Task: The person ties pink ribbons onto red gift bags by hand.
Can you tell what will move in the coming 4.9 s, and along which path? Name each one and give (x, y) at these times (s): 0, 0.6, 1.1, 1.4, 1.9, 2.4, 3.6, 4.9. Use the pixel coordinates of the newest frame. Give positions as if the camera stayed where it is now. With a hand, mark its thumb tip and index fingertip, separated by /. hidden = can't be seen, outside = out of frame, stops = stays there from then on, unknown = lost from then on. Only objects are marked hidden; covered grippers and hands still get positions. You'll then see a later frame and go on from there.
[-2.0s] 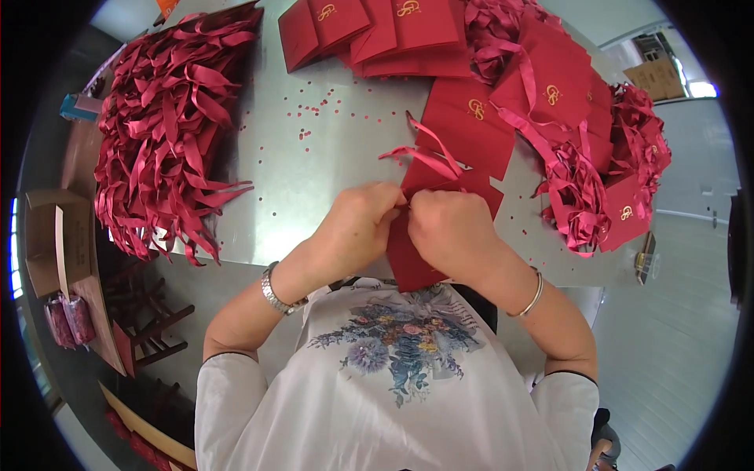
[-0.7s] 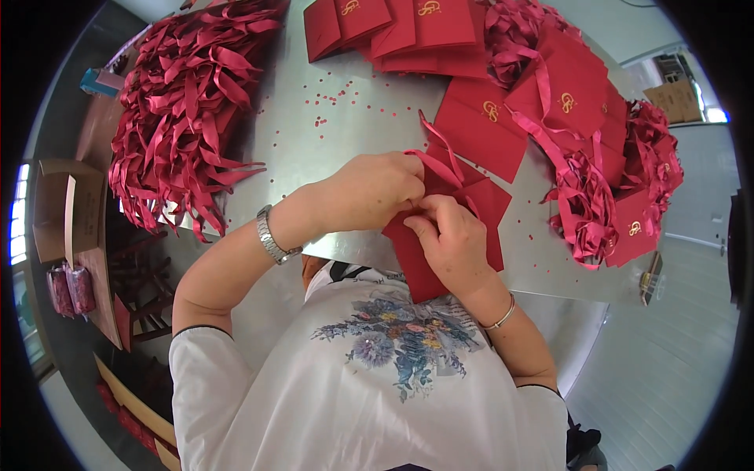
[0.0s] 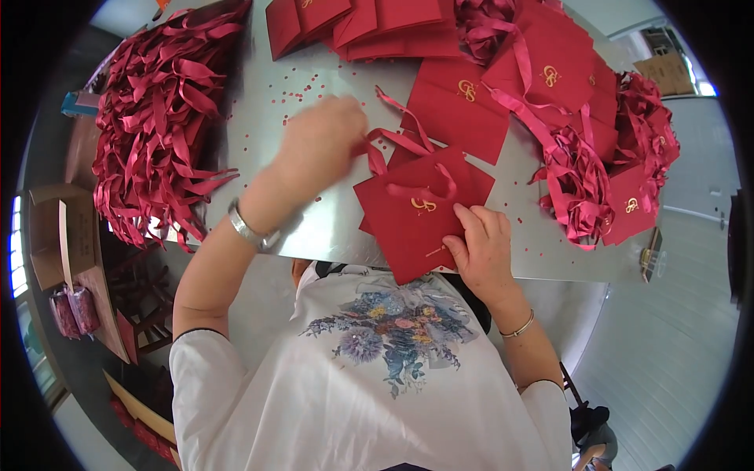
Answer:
red gift bag with gold logo: (424, 215) (434, 217) (446, 218) (571, 205) (638, 232) (616, 209) (636, 187) (639, 209)
loose bunch of pink ribbons: (575, 183) (575, 183) (575, 183) (575, 183) (574, 178) (552, 146) (552, 168) (552, 168)
pink satin ribbon: (418, 191) (419, 179) (461, 189) (633, 179) (665, 234) (642, 205) (653, 185) (659, 207)
left hand: (353, 144)/(359, 140) (369, 189)/(369, 170) (375, 175)/(378, 152) (477, 168)/(487, 117) (559, 228)/(578, 213) (534, 194)/(546, 179) (620, 165)/(620, 142) (379, 148)/(379, 119)
right hand: (446, 239)/(458, 206) (445, 242)/(456, 210) (451, 231)/(475, 199) (570, 229)/(568, 218) (631, 258)/(630, 250) (609, 228)/(613, 231) (629, 194)/(645, 186) (647, 244)/(655, 245)

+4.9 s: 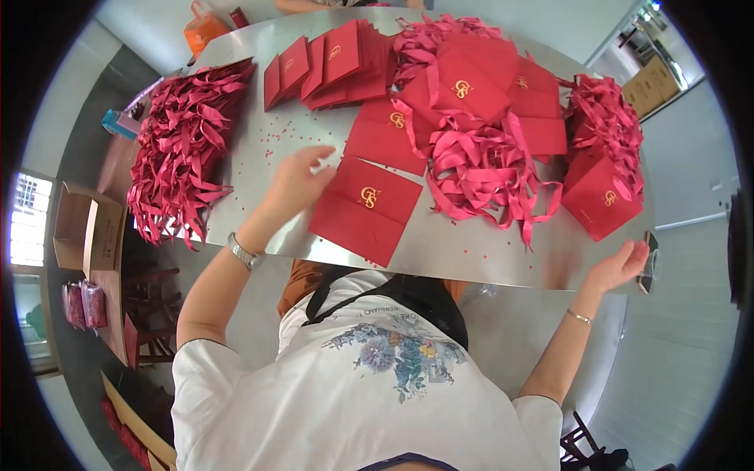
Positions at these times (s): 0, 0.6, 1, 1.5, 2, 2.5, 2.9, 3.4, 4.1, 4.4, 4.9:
red gift bag with gold logo: (365, 210) (371, 202) (364, 231) (340, 225) (335, 227) (339, 233) (337, 217) (332, 223) (333, 224) (333, 224) (325, 226)
pink satin ribbon: hidden (435, 187) (439, 205) (446, 218) (443, 221) (442, 228) (438, 211) (429, 207) (427, 200) (428, 204) (420, 203)
left hand: (331, 169)/(332, 148) (358, 193)/(371, 166) (390, 212)/(394, 196) (367, 198)/(367, 186) (357, 202)/(360, 200) (355, 204)/(357, 199) (345, 199)/(351, 197) (341, 201)/(351, 196) (341, 199)/(350, 195) (342, 196)/(352, 190) (336, 193)/(347, 189)
right hand: (628, 240)/(641, 242) (440, 211)/(438, 198) (459, 184)/(457, 176) (372, 207)/(374, 201) (362, 205)/(368, 204) (360, 210)/(368, 213) (365, 201)/(370, 199) (359, 205)/(362, 202) (359, 200)/(362, 197) (358, 198)/(362, 190) (345, 205)/(354, 192)

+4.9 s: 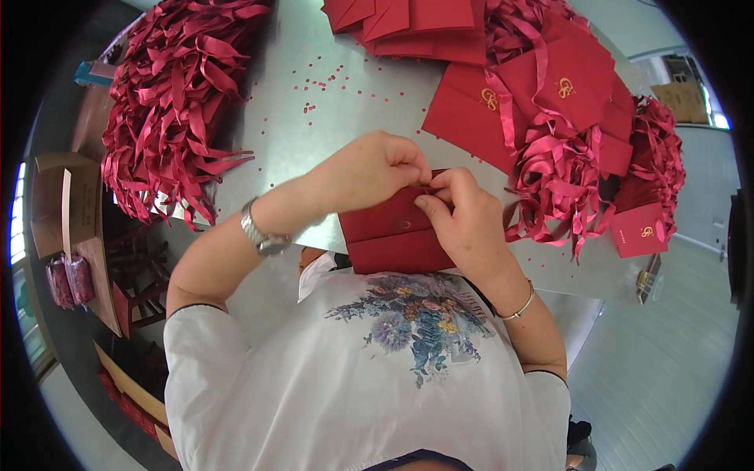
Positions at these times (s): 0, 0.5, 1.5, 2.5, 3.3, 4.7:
red gift bag with gold logo: (398, 226) (401, 229) (405, 214) (430, 208) (426, 217) (418, 221)
pink satin ribbon: (516, 221) (519, 223) (442, 190) (474, 184) (452, 169) (412, 156)
left hand: (413, 183)/(423, 177) (416, 195)/(425, 194) (360, 189)/(359, 187) (388, 186)/(393, 178) (402, 199)/(406, 188) (385, 212)/(398, 193)
right hand: (422, 200)/(437, 187) (425, 211)/(439, 193) (473, 234)/(476, 191) (499, 238)/(497, 217) (413, 207)/(420, 195) (404, 198)/(410, 183)

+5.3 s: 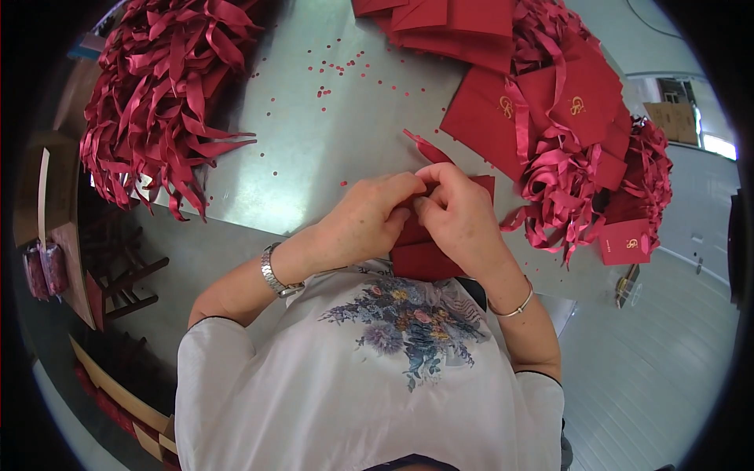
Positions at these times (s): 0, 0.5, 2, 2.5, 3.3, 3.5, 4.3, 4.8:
red gift bag with gold logo: (434, 228) (435, 227) (431, 223) (444, 224) (435, 214) stops
pink satin ribbon: (434, 154) (461, 174) (461, 169) (470, 182) (435, 187) (441, 187) (435, 173) (444, 162)
pink satin ribbon: hidden hidden hidden hidden (521, 119) (521, 119) (521, 119) (511, 90)
left hand: (404, 210)/(421, 192) (403, 204)/(412, 197) (409, 188)/(432, 168) (409, 187)/(413, 185) (363, 84)/(377, 74) (413, 120)/(423, 115) (416, 96)/(426, 92) (427, 175)/(428, 162)
right hand: (421, 200)/(422, 180) (435, 212)/(438, 204) (423, 200)/(434, 185) (420, 218)/(431, 192) (455, 248)/(479, 225) (456, 249)/(478, 228) (458, 246)/(477, 228) (510, 93)/(516, 86)

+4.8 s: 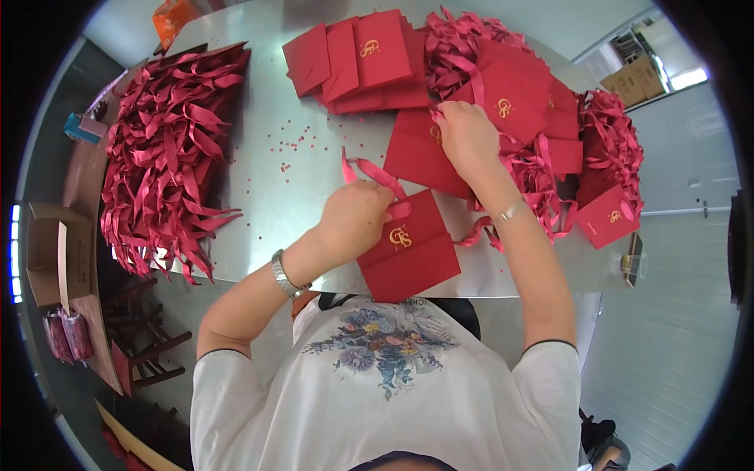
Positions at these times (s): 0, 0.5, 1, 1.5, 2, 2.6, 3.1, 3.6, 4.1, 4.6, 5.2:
red gift bag with gold logo: (405, 246) (424, 244) (392, 241) (389, 247) (392, 253) (383, 257) (390, 256) (391, 254) (388, 250) (389, 250) (388, 260)
pink satin ribbon: (394, 200) (387, 155) (378, 162) (381, 158) (382, 162) (383, 161) (374, 170) stops
pink satin ribbon: (438, 118) (464, 144) (436, 191) (461, 208) (466, 208) (458, 211) (389, 199) (432, 224) (456, 227) (456, 230) (415, 221)
left hand: (385, 215)/(384, 205) (371, 207)/(373, 193) (348, 198)/(354, 181) (385, 211)/(390, 194) (392, 215)/(398, 206) (396, 213)/(401, 210) (335, 167)/(334, 157) (353, 236)/(352, 223) (340, 236)/(339, 225) (339, 242)/(342, 229) (351, 243)/(350, 233)
right hand: (440, 121)/(443, 112) (474, 117)/(469, 113) (423, 199)/(423, 190) (411, 208)/(413, 204) (408, 211)/(414, 208) (401, 225)/(410, 212) (404, 228)/(413, 203) (462, 239)/(458, 210) (524, 269)/(521, 245) (549, 301)/(537, 271) (372, 246)/(378, 248)

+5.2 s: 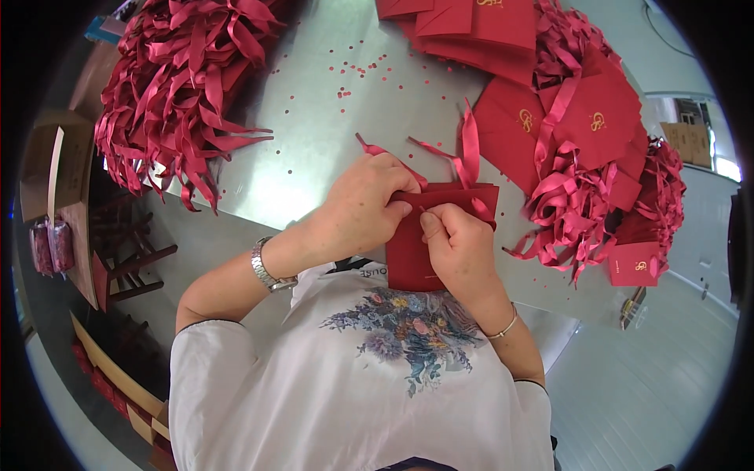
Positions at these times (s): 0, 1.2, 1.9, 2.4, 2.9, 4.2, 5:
red gift bag with gold logo: (436, 238) (430, 231) (432, 224) (425, 222) (424, 222) (444, 206) (615, 256)
pink satin ribbon: (481, 207) (463, 199) (463, 201) (426, 209) (422, 191) (429, 159) (634, 255)
left hand: (398, 205)/(402, 195) (395, 191)/(398, 186) (375, 183)/(390, 179) (368, 126)/(376, 123) (369, 80)/(380, 76) (380, 164)/(370, 156) (487, 211)/(494, 197)
right hand: (423, 218)/(427, 220) (398, 212)/(406, 214) (438, 261)/(432, 242) (441, 264)/(475, 220) (440, 265)/(464, 225) (463, 244)/(506, 212) (603, 272)/(616, 279)

